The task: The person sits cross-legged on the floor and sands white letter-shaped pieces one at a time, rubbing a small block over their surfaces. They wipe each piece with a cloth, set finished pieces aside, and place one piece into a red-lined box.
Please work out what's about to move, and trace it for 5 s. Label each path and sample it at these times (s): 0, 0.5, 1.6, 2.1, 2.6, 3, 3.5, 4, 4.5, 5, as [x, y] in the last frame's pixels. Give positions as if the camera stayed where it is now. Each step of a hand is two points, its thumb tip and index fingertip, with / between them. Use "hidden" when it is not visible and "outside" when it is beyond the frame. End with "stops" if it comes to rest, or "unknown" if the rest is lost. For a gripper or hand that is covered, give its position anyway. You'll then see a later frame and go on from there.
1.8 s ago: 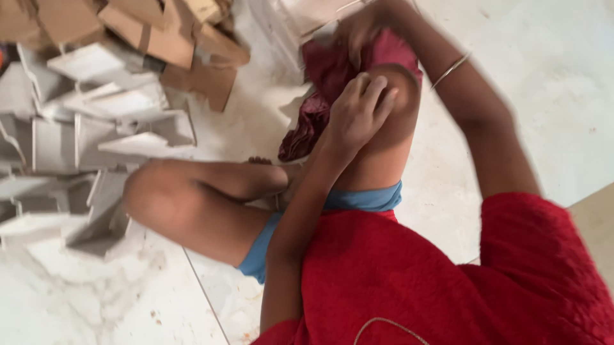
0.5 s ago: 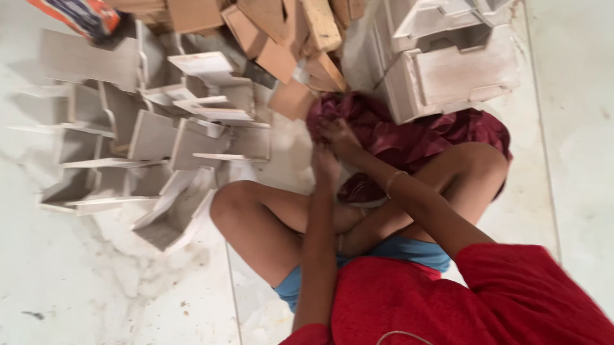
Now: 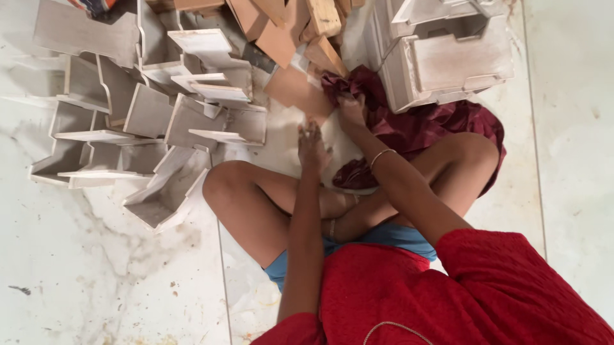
maroon cloth: [408, 123] [400, 126] [388, 130] [403, 128] [411, 131] [414, 131] [411, 133] [410, 134] [407, 140] [417, 135]
small white notched piece: [219, 87] [219, 87] [317, 166] [324, 152] [324, 146] [325, 148] [317, 151] [317, 144] [327, 139] [331, 143]
left hand: [336, 144]/[317, 113] [273, 111]/[273, 99] [307, 147]/[310, 139] [300, 141]/[301, 135] [307, 143]/[309, 137] [302, 141]/[302, 136] [348, 169]/[291, 131] [338, 161]/[295, 135] [335, 159]/[296, 139] [345, 168]/[298, 144]
right hand: [335, 99]/[327, 85] [340, 141]/[344, 123] [334, 151]/[327, 138] [352, 132]/[346, 118] [358, 108]/[367, 108] [367, 104]/[374, 97] [331, 140]/[325, 127] [331, 143]/[324, 133] [327, 153]/[324, 148] [326, 155]/[326, 151]

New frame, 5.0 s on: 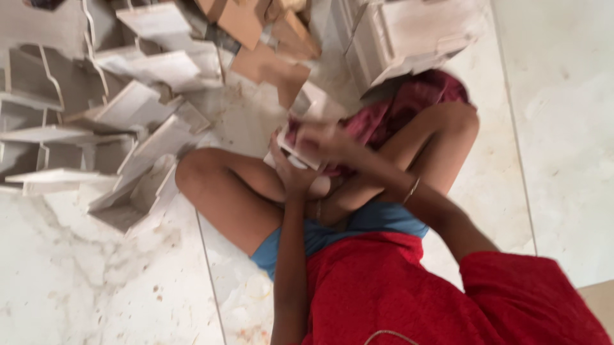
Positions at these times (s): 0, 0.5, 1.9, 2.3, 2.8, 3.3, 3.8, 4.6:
small white notched piece: [307, 125] [304, 126] [308, 129] [306, 122] [280, 100] [269, 124] [272, 107] [318, 118]
left hand: [325, 151]/[275, 130] [322, 156]/[273, 134] [312, 183]/[271, 149] [296, 174]/[295, 160] [283, 102]/[277, 99] [223, 109]/[222, 109] [217, 118]/[216, 115] [276, 117]/[278, 109]
right hand: [304, 140]/[304, 136] [302, 135]/[301, 132] [334, 84]/[337, 82] [339, 75]/[341, 72] [388, 74]/[385, 73] [447, 71]/[443, 76] [317, 96]/[322, 85] [339, 93]/[341, 90]

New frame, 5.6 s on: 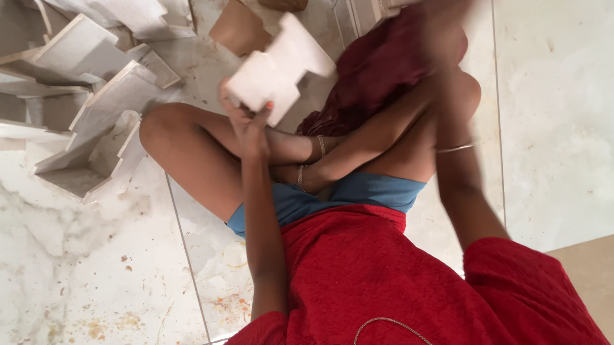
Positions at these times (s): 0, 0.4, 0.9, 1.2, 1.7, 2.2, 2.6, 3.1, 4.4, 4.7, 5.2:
maroon cloth: [384, 67] [407, 58] [414, 61] [399, 78] [390, 87] [385, 89] [410, 65] stops
small white notched piece: [278, 72] [312, 86] [312, 85] [316, 81] [316, 81] [316, 81] [316, 81] [305, 92] [311, 82] stops
black and yellow sanding block: outside outside outside outside outside [220, 11] [246, 37] [321, 24] [299, 100] [314, 78] [295, 104]
left hand: [272, 106]/[229, 81] [310, 110]/[280, 85] [256, 91]/[259, 87] [220, 30]/[192, 5] [206, 10]/outside [206, 63]/[202, 58] [247, 96]/[236, 82] [278, 101]/[281, 98] [258, 103]/[276, 92] [263, 101]/[275, 88] [258, 108]/[269, 99]
right hand: [391, 17]/[391, 11] [337, 71]/[337, 67] [353, 63]/[354, 60] [442, 64]/[461, 59] [412, 79]/[433, 64] [422, 55]/[437, 47] [235, 71]/[237, 59] [307, 60]/[299, 29] [305, 118]/[294, 101] [315, 97]/[308, 88] [297, 124]/[287, 105]

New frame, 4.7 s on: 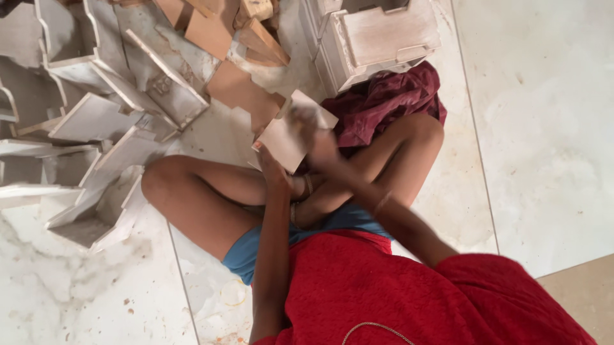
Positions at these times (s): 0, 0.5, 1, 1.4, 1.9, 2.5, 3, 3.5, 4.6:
maroon cloth: [384, 105] [384, 105] [384, 105] [384, 105] [384, 105] [384, 105] [387, 107] [361, 112] [374, 108]
small white notched piece: [293, 129] [295, 127] [291, 128] [293, 126] [297, 129] [291, 137] [295, 129] [285, 122] [286, 142]
black and yellow sanding block: [301, 120] [283, 148] [293, 134] [290, 130] [285, 126] [294, 88] [298, 66] stops
left hand: [257, 142]/[269, 127] [253, 148]/[263, 138] [253, 151]/[262, 143] [256, 144]/[261, 137] [259, 146]/[264, 136] [269, 143]/[268, 136] [317, 163]/[254, 144] [301, 155]/[258, 134] [298, 164]/[249, 132]
right hand: [306, 133]/[299, 125] [289, 162]/[279, 145] [299, 141]/[292, 127] [294, 141]/[286, 128] [295, 149]/[284, 133] [287, 85]/[287, 61] [364, 129]/[357, 107] [300, 157]/[289, 142] [305, 98]/[299, 89]

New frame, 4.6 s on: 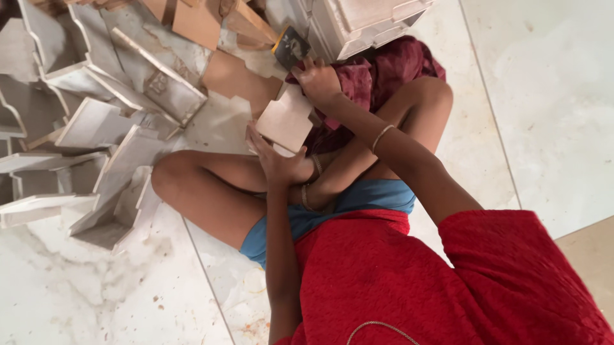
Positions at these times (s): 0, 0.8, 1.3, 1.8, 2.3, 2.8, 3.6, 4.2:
maroon cloth: [374, 77] [380, 76] [371, 77] [372, 86] [373, 85] [378, 83] [380, 98] [372, 94]
small white notched piece: [286, 120] [291, 113] [274, 127] [257, 89] [270, 75] [291, 63] stops
large white notched piece: [161, 81] [161, 81] [161, 81] [161, 81] [161, 81] [156, 72] [292, 109] [289, 113]
left hand: [304, 148]/[250, 120] [304, 149]/[247, 124] [307, 144]/[249, 125] [292, 107]/[228, 105] [323, 101]/[272, 95] [167, 53]/[142, 62] [301, 146]/[277, 125] [304, 152]/[279, 133]
right hand: [303, 79]/[295, 71] [301, 69]/[297, 64] [293, 100]/[288, 91] [346, 74]/[341, 69] [349, 88]/[347, 80] [344, 96]/[343, 87] [313, 131]/[306, 119] [303, 121]/[303, 112]

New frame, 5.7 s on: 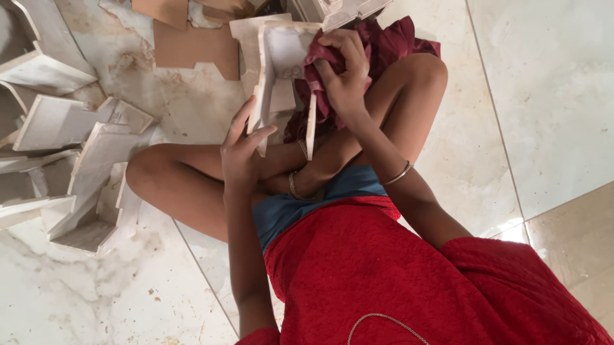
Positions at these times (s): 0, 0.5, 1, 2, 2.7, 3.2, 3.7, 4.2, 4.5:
maroon cloth: [360, 59] [349, 75] [366, 78] [361, 44] [332, 30] [341, 43] [352, 61] [368, 24] [368, 24]
large white notched piece: [286, 84] [256, 101] [248, 64] [250, 77] [248, 69] [250, 80] [223, 101] [318, 100] [360, 130]
left hand: [265, 135]/[271, 127] [280, 144]/[274, 136] [212, 101]/[226, 84] [227, 120]/[241, 105] [241, 116]/[249, 100] [234, 116]/[246, 105] [190, 155]/[203, 140] [264, 120]/[279, 115] [263, 51]/[265, 48]
right hand: [319, 61]/[323, 44] [285, 90]/[290, 66] [269, 83]/[265, 69] [302, 22]/[299, 12] [274, 99]/[265, 87] [307, 66]/[297, 53] [368, 72]/[371, 50] [368, 103]/[355, 92] [400, 148]/[377, 138]

